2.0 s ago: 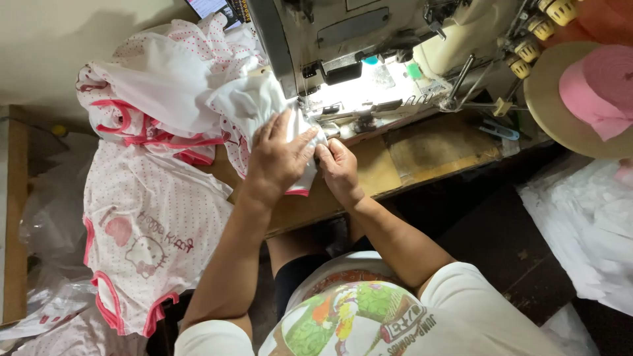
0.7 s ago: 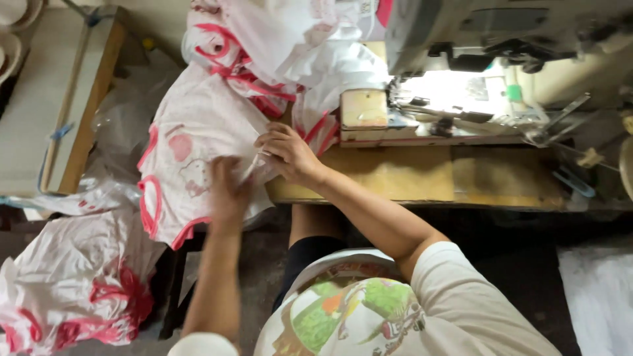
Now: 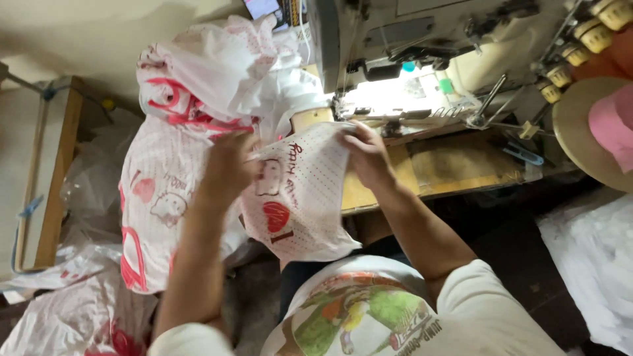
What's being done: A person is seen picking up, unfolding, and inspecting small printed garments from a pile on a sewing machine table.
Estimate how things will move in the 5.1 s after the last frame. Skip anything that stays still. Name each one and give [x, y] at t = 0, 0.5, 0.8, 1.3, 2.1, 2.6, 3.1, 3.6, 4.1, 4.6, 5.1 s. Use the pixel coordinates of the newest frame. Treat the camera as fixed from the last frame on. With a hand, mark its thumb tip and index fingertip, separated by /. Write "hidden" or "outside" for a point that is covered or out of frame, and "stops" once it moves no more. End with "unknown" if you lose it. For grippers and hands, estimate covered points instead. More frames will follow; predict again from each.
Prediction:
white dotted Hello Kitty garment with pink trim: [295, 193] [313, 186] [324, 184] [303, 175] [330, 177] [322, 160] [314, 132] [310, 141] [309, 130] [294, 102] [293, 104]
left hand: [255, 165]/[259, 149] [320, 132]/[329, 128] [326, 126]/[343, 121] [347, 146]/[342, 123] [289, 200]/[299, 190] [279, 155]/[287, 144] [321, 144]/[318, 132] [329, 125]/[325, 101] [306, 98]/[302, 74] [350, 154]/[352, 135] [280, 114]/[280, 103]
right hand: [335, 138]/[336, 136] [346, 150]/[348, 145] [352, 139]/[346, 146] [351, 153]/[344, 161] [359, 154]/[352, 159] [354, 158]/[350, 167] [349, 141]/[349, 152] [350, 142]/[350, 152] [349, 144]/[347, 154] [351, 142]/[348, 155] [354, 145]/[350, 153]

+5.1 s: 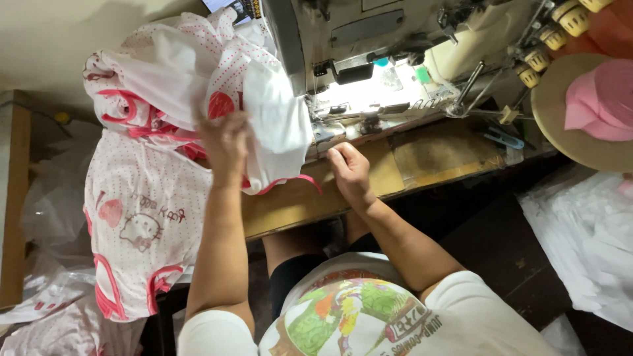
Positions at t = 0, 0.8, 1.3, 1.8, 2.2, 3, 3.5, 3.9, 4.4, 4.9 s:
white dotted Hello Kitty garment with pink trim: [259, 114] [172, 45] stops
white dotted Hello Kitty garment with pink trim: [146, 218] [133, 212] [119, 220] [293, 263] [296, 202] [284, 191] [298, 179] [300, 177] [292, 159] [289, 161]
left hand: [249, 121]/[247, 109] [213, 187]/[208, 189] [176, 217]/[161, 198] [196, 265]/[211, 253] [302, 134]/[301, 112] [318, 150]/[315, 130] [306, 164]/[299, 151] [261, 174]/[272, 162] [266, 138]/[266, 130] [284, 203]/[297, 181]
right hand: [331, 148]/[327, 157] [294, 168]/[293, 168] [176, 188]/[176, 185] [363, 168]/[372, 179] [310, 141]/[316, 125] [324, 161]/[320, 170] [323, 147]/[323, 159] [325, 150]/[324, 163] [323, 144]/[322, 156] [326, 146]/[327, 157]

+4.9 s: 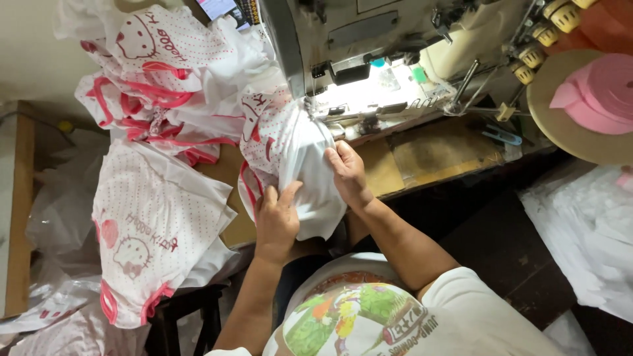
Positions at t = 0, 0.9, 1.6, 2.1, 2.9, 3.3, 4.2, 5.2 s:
white dotted Hello Kitty garment with pink trim: [292, 163] [286, 147] [287, 137] [278, 136] [279, 141] [273, 140] [255, 124] [212, 101]
left hand: [288, 205]/[300, 183] [286, 196]/[280, 169] [281, 153]/[279, 134] [329, 150]/[341, 141] [343, 151]/[347, 147] [336, 149]/[338, 145] [224, 111]/[217, 99] [206, 219]/[204, 214]
right hand: [328, 148]/[329, 158] [327, 150]/[328, 160] [339, 149]/[334, 150] [348, 146]/[344, 150] [357, 152]/[363, 143] [338, 159]/[341, 172] [337, 162]/[334, 171] [216, 199]/[185, 201]

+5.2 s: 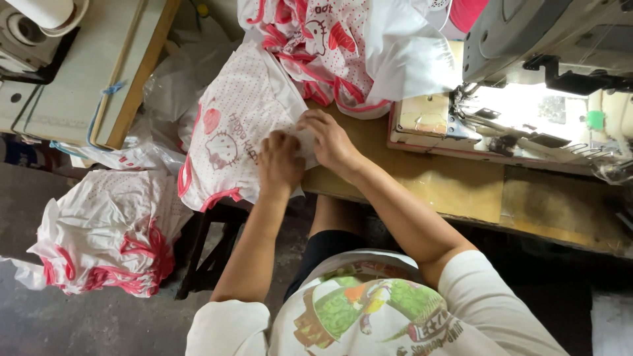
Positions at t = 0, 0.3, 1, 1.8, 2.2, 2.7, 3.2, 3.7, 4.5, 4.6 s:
white dotted Hello Kitty garment with pink trim: [242, 133] [241, 133] [367, 196] [389, 174] [381, 168] [396, 164] [403, 169] [404, 170] [404, 135] [403, 128]
left hand: [294, 154]/[294, 149] [286, 154]/[288, 147] [324, 156]/[323, 154] [439, 119]/[461, 119] [448, 138]/[455, 124] [435, 145]/[446, 127] [382, 181]/[394, 168] [380, 180]/[392, 170] [393, 114]/[413, 91] [407, 142]/[429, 118]
right hand: [321, 141]/[296, 129] [300, 147]/[284, 130] [465, 158]/[464, 148] [462, 142]/[455, 140] [448, 156]/[439, 160] [463, 146]/[467, 144] [451, 164]/[445, 164] [461, 169]/[455, 168] [451, 146]/[447, 157] [451, 144]/[447, 155]

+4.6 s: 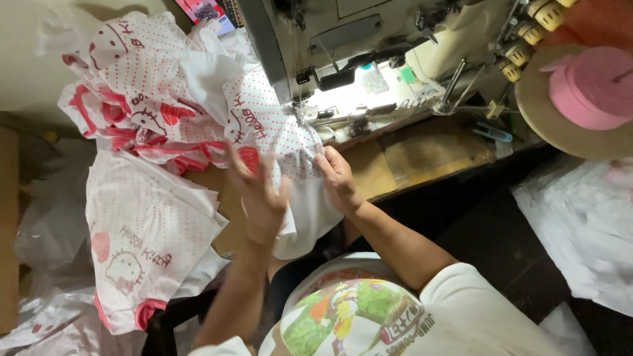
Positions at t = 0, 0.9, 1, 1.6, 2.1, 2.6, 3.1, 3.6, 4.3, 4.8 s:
white dotted Hello Kitty garment with pink trim: [277, 158] [274, 152] [275, 151] [249, 128] [243, 126] [237, 109] stops
white dotted Hello Kitty garment with pink trim: [148, 237] [148, 237] [148, 237] [148, 237] [148, 237] [133, 242] [157, 274] [264, 213] [280, 203] [263, 195]
left hand: [276, 175]/[275, 151] [252, 157]/[261, 141] [246, 148]/[255, 132] [308, 167]/[311, 145] [278, 171]/[284, 158] [200, 239]/[201, 236] [156, 318]/[163, 301] [237, 161]/[225, 134] [284, 140]/[300, 132] [310, 160]/[306, 132]
right hand: [317, 154]/[318, 165] [317, 150]/[319, 159] [316, 151]/[318, 159] [315, 151]/[315, 161] [289, 173]/[285, 177] [202, 206]/[178, 205] [219, 234]/[204, 219] [298, 145]/[295, 142] [318, 152]/[314, 153] [313, 165]/[311, 174]

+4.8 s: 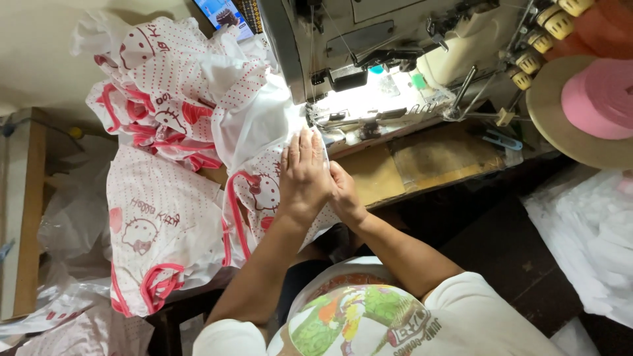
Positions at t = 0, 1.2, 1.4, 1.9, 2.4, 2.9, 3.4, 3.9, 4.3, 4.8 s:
white dotted Hello Kitty garment with pink trim: [275, 193] [295, 167] [292, 166] [286, 161] [289, 167] [289, 165] [283, 148] [269, 131] [254, 118] [209, 88]
left hand: [321, 161]/[318, 135] [251, 144]/[260, 132] [255, 138]/[257, 115] [291, 216]/[298, 190] [286, 230]/[299, 205] [286, 217]/[301, 192] [257, 165]/[272, 139] [301, 158]/[303, 142] [293, 140]/[293, 127] [132, 76]/[111, 56]
right hand: [324, 166]/[321, 176] [330, 156]/[329, 168] [331, 150]/[329, 162] [343, 176]/[339, 158] [347, 175]/[349, 161] [340, 169]/[338, 176] [332, 152]/[333, 159] [331, 148]/[332, 159] [330, 152]/[327, 161] [332, 172]/[331, 174]

